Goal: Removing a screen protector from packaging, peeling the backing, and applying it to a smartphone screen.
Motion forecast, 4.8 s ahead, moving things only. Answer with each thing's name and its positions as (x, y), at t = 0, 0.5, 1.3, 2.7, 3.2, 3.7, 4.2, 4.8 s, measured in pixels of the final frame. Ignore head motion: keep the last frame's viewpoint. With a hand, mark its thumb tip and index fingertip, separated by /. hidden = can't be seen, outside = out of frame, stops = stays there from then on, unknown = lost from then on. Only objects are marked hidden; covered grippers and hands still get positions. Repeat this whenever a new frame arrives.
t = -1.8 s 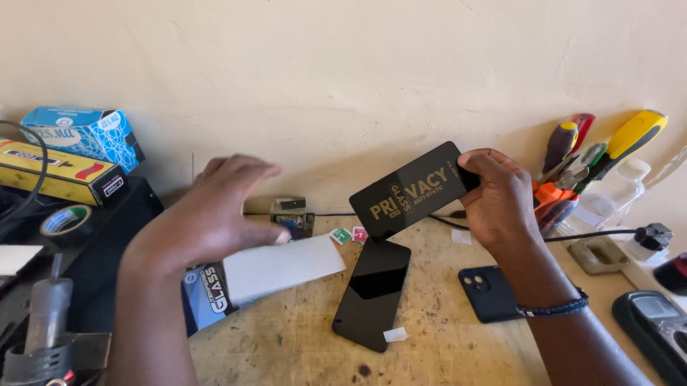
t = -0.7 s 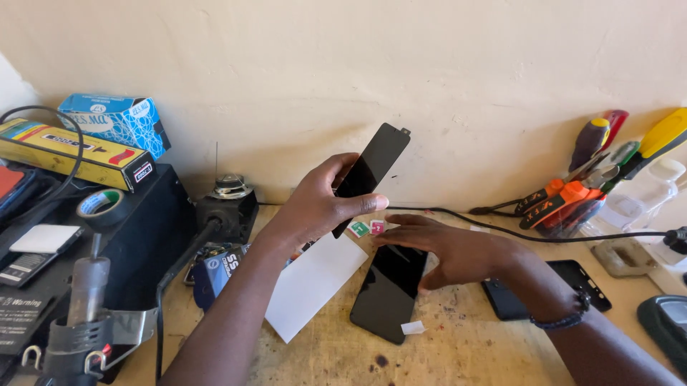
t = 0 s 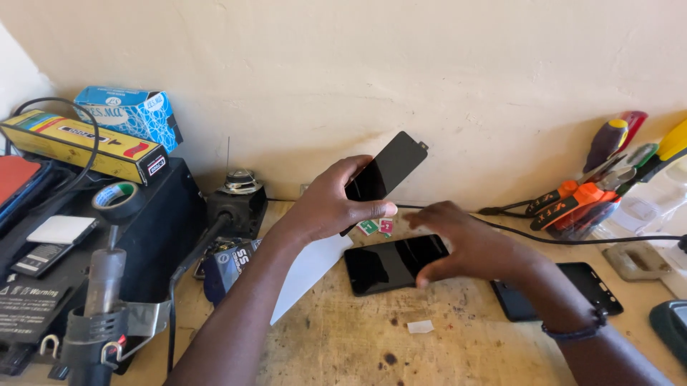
tinted glass screen protector: (378, 180) (383, 196) (391, 194) (397, 198) (399, 201) (398, 204) (400, 204) (403, 210)
black backing film with gold PRIVACY lettering: (378, 180) (387, 195) (395, 193) (401, 197) (405, 200) (404, 203) (405, 203) (408, 209)
left hand: (402, 210)/(379, 158) (384, 233)/(386, 168) (387, 227)/(390, 166) (396, 231)/(398, 166) (415, 238)/(402, 172) (425, 234)/(402, 173) (423, 235)/(406, 173) (425, 240)/(411, 179)
right hand: (418, 289)/(400, 221) (446, 182)/(435, 185) (449, 190)/(442, 181) (453, 192)/(448, 174) (454, 193)/(452, 172) (443, 197)/(443, 177) stops

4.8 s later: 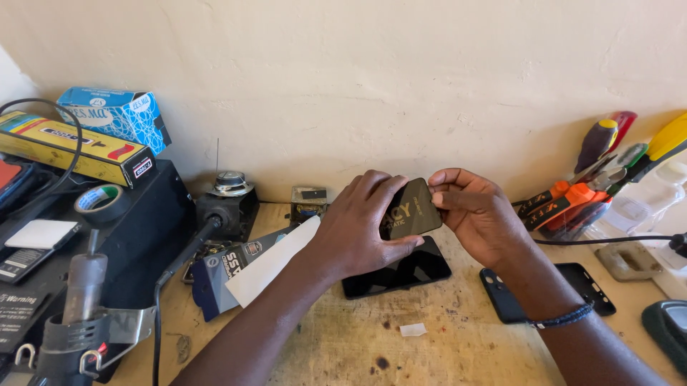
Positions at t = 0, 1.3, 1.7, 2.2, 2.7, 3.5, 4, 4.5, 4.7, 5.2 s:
left hand: (418, 242)/(404, 179) (423, 240)/(409, 175) (423, 239)/(408, 174) (422, 237)/(406, 173) (421, 237)/(407, 173) (422, 234)/(404, 170) stops

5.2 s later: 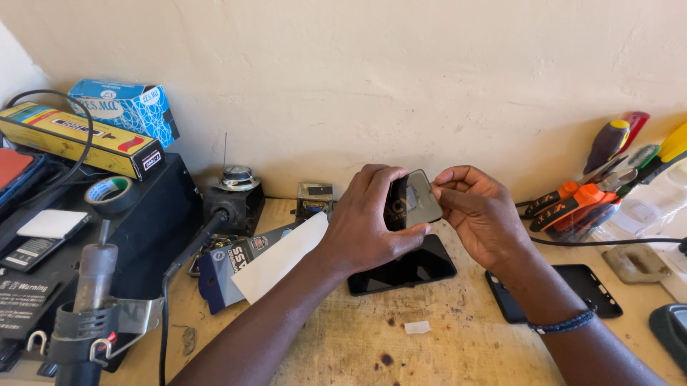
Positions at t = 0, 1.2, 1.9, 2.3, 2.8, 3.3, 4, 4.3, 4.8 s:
black backing film with gold PRIVACY lettering: (407, 200) (407, 201) (407, 200) (427, 181) (434, 187) (430, 183) stops
left hand: (432, 229)/(406, 172) (430, 231)/(406, 173) (428, 229)/(405, 170) (425, 213)/(398, 158) (431, 216)/(407, 162) (428, 205)/(402, 157) (425, 204)/(398, 154) (424, 203)/(397, 153) (421, 199)/(395, 149)
right hand: (434, 193)/(440, 181) (436, 192)/(441, 181) (435, 190)/(442, 179) (463, 188)/(430, 154) (442, 203)/(433, 148) (443, 198)/(435, 145) (447, 195)/(438, 144) (449, 195)/(440, 144) (452, 193)/(442, 142)

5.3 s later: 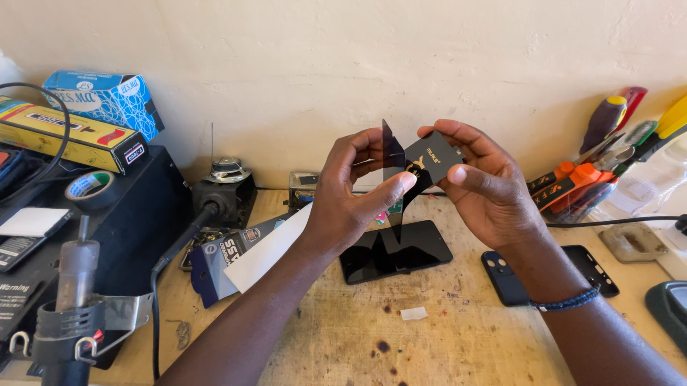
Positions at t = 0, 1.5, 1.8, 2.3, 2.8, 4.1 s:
tinted glass screen protector: (393, 178) (385, 162) (382, 156) (377, 154) (374, 156) (358, 155)
black backing film with gold PRIVACY lettering: (421, 168) (418, 166) (418, 165) (419, 161) (424, 156) (451, 150)
left hand: (411, 185)/(383, 133) (394, 170)/(368, 126) (391, 169)/(366, 126) (384, 165)/(359, 122) (376, 157)/(351, 117) (342, 142)/(330, 110)
right hand: (449, 176)/(437, 124) (464, 162)/(449, 114) (466, 162)/(451, 114) (473, 158)/(459, 113) (483, 153)/(466, 110) (516, 135)/(503, 102)

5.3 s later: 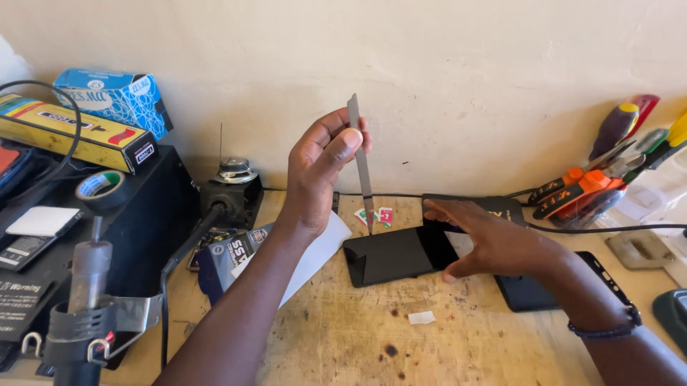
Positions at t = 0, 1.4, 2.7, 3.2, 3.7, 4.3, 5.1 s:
tinted glass screen protector: (362, 166) (402, 219) (398, 255) stops
left hand: (353, 136)/(361, 119) (400, 261)/(398, 172) (359, 300)/(367, 223) (365, 299)/(363, 225) (362, 296)/(364, 232) (357, 293)/(356, 231) (351, 301)/(351, 226)
right hand: (439, 282)/(430, 201) (451, 243)/(437, 184) (453, 282)/(436, 218) (451, 279)/(436, 221) (454, 285)/(436, 225) (453, 287)/(434, 223) (453, 281)/(431, 228)

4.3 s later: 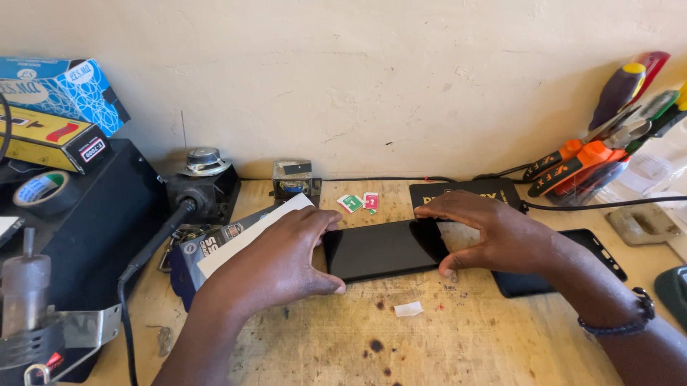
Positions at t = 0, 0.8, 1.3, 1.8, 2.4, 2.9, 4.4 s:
left hand: (336, 287)/(334, 220) (333, 295)/(331, 214) (323, 286)/(325, 238) (322, 283)/(329, 239) (338, 294)/(329, 233) (387, 283)/(372, 222) (403, 276)/(391, 225)
right hand: (441, 274)/(421, 207) (442, 267)/(418, 211) (442, 268)/(418, 212) (441, 270)/(417, 215) (438, 273)/(418, 211) (437, 273)/(418, 213) (452, 251)/(428, 209)

